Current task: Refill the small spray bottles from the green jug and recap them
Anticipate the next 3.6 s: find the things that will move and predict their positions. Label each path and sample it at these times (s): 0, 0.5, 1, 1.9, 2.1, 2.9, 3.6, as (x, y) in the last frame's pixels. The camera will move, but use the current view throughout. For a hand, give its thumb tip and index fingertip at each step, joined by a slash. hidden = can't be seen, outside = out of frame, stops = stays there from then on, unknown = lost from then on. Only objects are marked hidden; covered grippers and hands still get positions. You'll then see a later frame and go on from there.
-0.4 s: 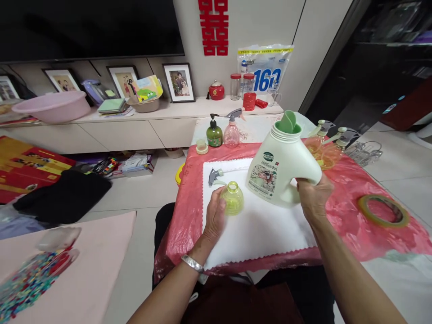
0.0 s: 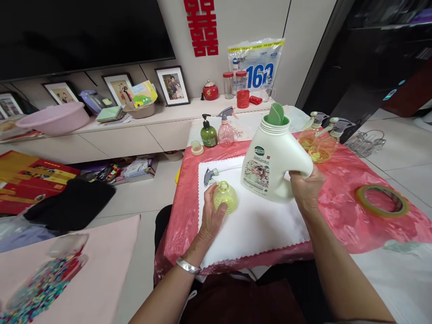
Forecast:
grey and green spray head with tube: (211, 176) (211, 176) (211, 176) (212, 173) (210, 172) (185, 210) (227, 250)
left hand: (224, 203)/(217, 184) (224, 193)/(213, 182) (239, 201)/(223, 182) (211, 174)/(212, 172) (209, 175)/(209, 173) (184, 208)/(188, 201) (231, 239)/(233, 218)
right hand: (293, 169)/(294, 168) (293, 169)/(293, 169) (292, 169)/(293, 169) (290, 162)/(292, 170) (290, 162)/(292, 169) (287, 169)/(289, 172) (239, 264)/(233, 245)

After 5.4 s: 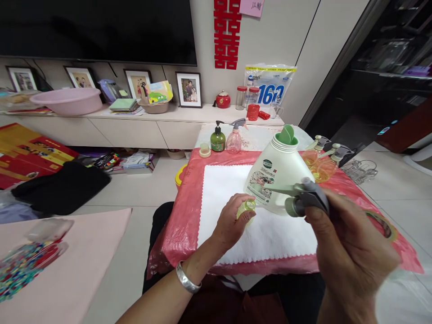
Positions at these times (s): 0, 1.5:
grey and green spray head with tube: (305, 198) (245, 195)
left hand: (253, 210)/(255, 201) (248, 209)/(247, 197)
right hand: (305, 204)/(305, 190) (249, 198)/(244, 193)

